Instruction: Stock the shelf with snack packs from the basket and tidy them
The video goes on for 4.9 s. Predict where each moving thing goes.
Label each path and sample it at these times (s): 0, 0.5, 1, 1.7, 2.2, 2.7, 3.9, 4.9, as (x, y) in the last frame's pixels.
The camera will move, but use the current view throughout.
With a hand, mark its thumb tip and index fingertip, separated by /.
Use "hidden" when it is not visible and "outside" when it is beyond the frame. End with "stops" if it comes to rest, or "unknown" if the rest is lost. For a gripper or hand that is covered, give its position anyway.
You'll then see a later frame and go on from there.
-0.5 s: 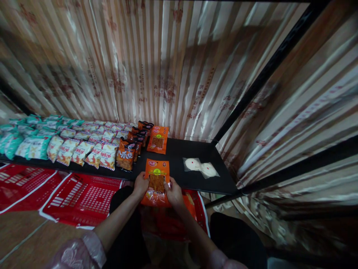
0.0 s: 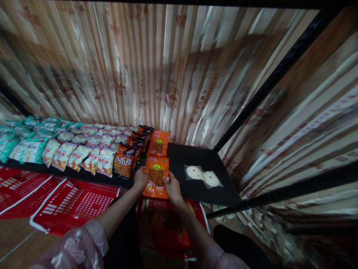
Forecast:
orange snack stick pack: (156, 177) (156, 168) (157, 163) (158, 157) (159, 152) stops
left hand: (148, 175)/(148, 169) (146, 166)/(146, 159) (150, 160)/(149, 157) (152, 155)/(151, 154) (153, 152)/(153, 152) (153, 150)/(153, 149) (162, 147)/(162, 147) (162, 148)/(162, 143)
right hand: (165, 177)/(165, 172) (164, 169)/(165, 163) (165, 164)/(165, 159) (165, 158)/(165, 154) (165, 154)/(164, 150) stops

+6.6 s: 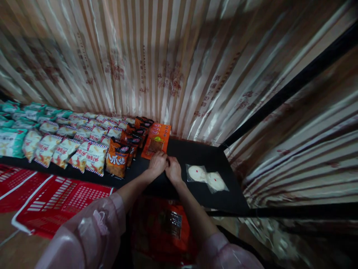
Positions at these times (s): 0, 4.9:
orange snack stick pack: (173, 223) (172, 215)
left hand: (165, 160)/(167, 159) (159, 205)/(160, 208)
right hand: (168, 162)/(165, 158) (181, 231)/(174, 219)

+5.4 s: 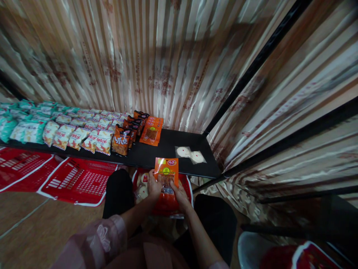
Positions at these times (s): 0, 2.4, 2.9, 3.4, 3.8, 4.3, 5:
orange snack stick pack: (166, 179) (158, 182) (157, 179) (153, 175) (152, 170) (151, 163) (150, 155)
left hand: (158, 176)/(155, 171) (153, 175)/(156, 175) (153, 176)/(156, 176) (147, 173)/(149, 169) (144, 168)/(145, 165) (142, 162)/(143, 157) (141, 153)/(141, 149)
right hand: (171, 181)/(167, 178) (164, 183)/(163, 184) (163, 179)/(164, 183) (161, 175)/(162, 180) (159, 169)/(159, 172) (158, 161)/(158, 159) (157, 153)/(159, 148)

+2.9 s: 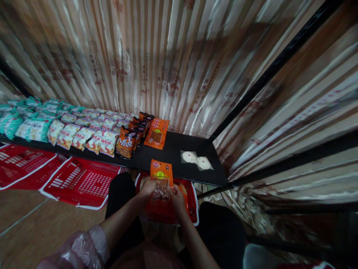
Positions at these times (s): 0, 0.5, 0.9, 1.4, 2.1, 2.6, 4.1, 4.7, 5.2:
orange snack stick pack: (161, 185) (158, 181) (157, 175) (155, 168) (155, 158) (155, 155) (156, 139) stops
left hand: (158, 181)/(160, 181) (151, 177)/(153, 174) (148, 173)/(149, 169) (147, 165)/(147, 160) (146, 157)/(145, 152) (146, 153)/(147, 151) (152, 141)/(150, 137) (155, 141)/(155, 137) (159, 137)/(158, 133)
right hand: (168, 186)/(169, 190) (166, 181)/(167, 186) (164, 175)/(164, 177) (163, 166)/(163, 163) (162, 157)/(164, 152) (161, 154)/(161, 150) (162, 139)/(163, 136) stops

